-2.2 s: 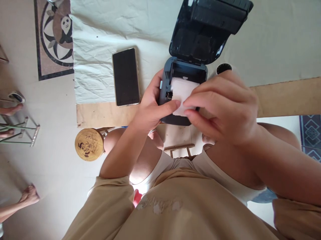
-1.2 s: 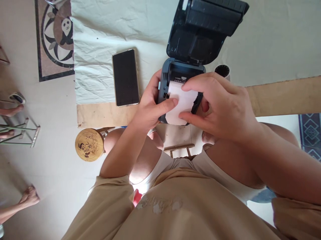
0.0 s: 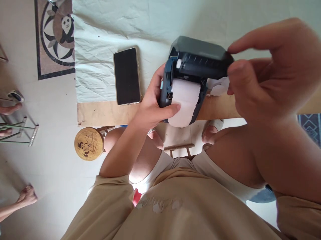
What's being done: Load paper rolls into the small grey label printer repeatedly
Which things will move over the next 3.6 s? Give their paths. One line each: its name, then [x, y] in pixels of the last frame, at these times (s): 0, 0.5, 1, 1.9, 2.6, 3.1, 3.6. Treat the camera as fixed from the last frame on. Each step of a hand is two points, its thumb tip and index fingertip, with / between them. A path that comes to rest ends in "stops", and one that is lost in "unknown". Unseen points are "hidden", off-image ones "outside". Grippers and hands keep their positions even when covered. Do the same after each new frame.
thick white paper roll with small core: [185, 95] [183, 105] [181, 110] [180, 110] [181, 111] [178, 112] [185, 92]
left hand: [178, 113]/[173, 69] [180, 108]/[172, 73] [170, 92]/[172, 71] [173, 84]/[176, 75] [153, 73]/[172, 67] [154, 69]/[169, 77] [165, 78]/[179, 75]
right hand: [236, 63]/[233, 35] [208, 91]/[206, 92] [202, 96]/[200, 92] [202, 95]/[197, 100] [206, 94]/[204, 71] [196, 103]/[196, 71] [236, 71]/[225, 72]

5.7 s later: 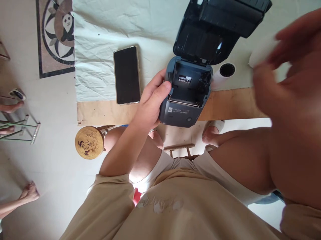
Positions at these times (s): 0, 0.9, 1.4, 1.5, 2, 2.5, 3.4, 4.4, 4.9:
grey label printer: [188, 83] [188, 83] [187, 83] [187, 83] [188, 81] [186, 82] [185, 82] [188, 82] [185, 90]
thick white paper roll with small core: [263, 52] [282, 44] stops
thin white paper roll with wide black core: [224, 74] [227, 74] [225, 71] [229, 77] [238, 68] [196, 77] [184, 93] [186, 98] [182, 113]
left hand: [167, 78]/[180, 72] [166, 78]/[179, 69] [166, 77]/[179, 69] [166, 76]/[178, 68] [166, 78]/[178, 68] [168, 80]/[179, 75] [164, 83]/[178, 70] [180, 106]/[176, 64] [177, 113]/[172, 65]
right hand: [254, 72]/[264, 37] [222, 82]/[224, 50] [227, 72]/[218, 59] [225, 75]/[217, 61] [234, 66]/[235, 47] [200, 91]/[195, 70] [191, 105]/[188, 108] [220, 79]/[250, 10] [199, 104]/[196, 90]

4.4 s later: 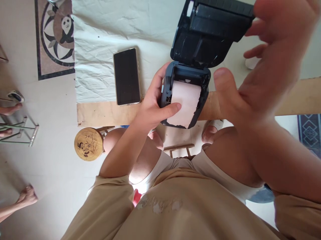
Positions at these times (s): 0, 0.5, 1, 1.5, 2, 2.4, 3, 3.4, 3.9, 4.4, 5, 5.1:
grey label printer: [187, 83] [185, 90] [184, 92] [185, 92] [185, 92] [184, 93] [184, 92] [184, 90] [183, 90] [186, 87] [192, 86] [192, 85]
thin white paper roll with wide black core: [185, 99] [182, 113] [179, 117] [179, 118] [179, 117] [179, 117] [178, 116] [180, 114] [179, 114] [183, 106] [188, 97] [189, 100]
left hand: [179, 106]/[175, 65] [177, 113]/[172, 67] [175, 98]/[177, 74] [175, 101]/[176, 77] [175, 98]/[177, 75] [175, 99]/[176, 75] [158, 79]/[176, 75] [154, 72]/[173, 74] [154, 71]/[174, 74] [160, 71]/[177, 61] [172, 84]/[182, 69] [173, 85]/[185, 71]
right hand: [218, 80]/[243, 16] [198, 104]/[195, 90] [186, 105]/[191, 63] [187, 106]/[193, 66] [187, 106]/[190, 68] [186, 106]/[191, 69] [187, 104]/[191, 68] [192, 102]/[189, 66] [191, 105]/[190, 66] [198, 96]/[215, 58] [201, 90]/[197, 86] [197, 100]/[194, 94]

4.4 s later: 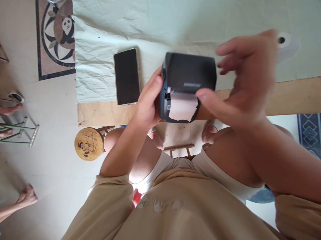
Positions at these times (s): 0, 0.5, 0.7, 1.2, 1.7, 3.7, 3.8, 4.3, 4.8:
thick white paper roll with small core: [284, 43] [284, 43] [284, 43] [284, 43] [284, 43] [202, 79] [200, 76] [189, 82] [187, 85]
thin white paper roll with wide black core: [183, 105] [188, 97] [189, 100] [212, 86] [240, 71] hidden hidden [232, 60] [232, 60]
left hand: [160, 71]/[177, 61] [172, 84]/[181, 68] [173, 84]/[185, 70] [168, 79]/[181, 68] [164, 78]/[174, 68] [165, 83]/[175, 68] [165, 81]/[176, 68] [167, 85]/[176, 70] [164, 84]/[176, 68]
right hand: [197, 95]/[214, 58] [200, 90]/[197, 85] [197, 99]/[194, 94] unknown

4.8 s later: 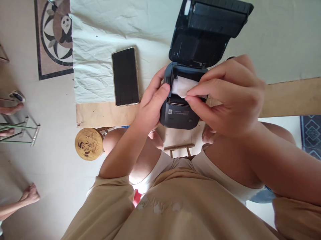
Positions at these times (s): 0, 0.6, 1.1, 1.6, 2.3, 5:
grey label printer: [185, 85] [184, 84] [184, 84] [187, 86] [184, 91] [184, 93]
thick white paper roll with small core: [187, 87] [183, 96] [184, 102] [186, 104] [183, 116] [187, 116]
left hand: [163, 85]/[175, 69] [176, 103]/[174, 69] [178, 105]/[174, 70] [180, 113]/[177, 71] [178, 118]/[171, 68] [169, 81]/[181, 83]
right hand: [192, 97]/[192, 96] [186, 109]/[188, 106] [182, 111]/[187, 90] [223, 79]/[253, 7] [200, 98]/[199, 92] [193, 87]/[192, 63]

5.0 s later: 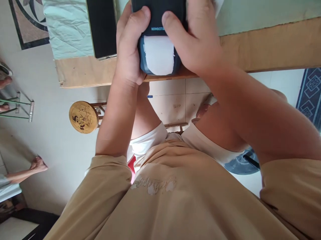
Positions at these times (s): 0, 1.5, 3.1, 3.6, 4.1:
grey label printer: [160, 33] [152, 15] hidden hidden [147, 7]
thick white paper roll with small core: [160, 55] [151, 49] hidden [149, 14] [274, 29]
left hand: [140, 10]/[151, 8] [138, 17]/outside unknown

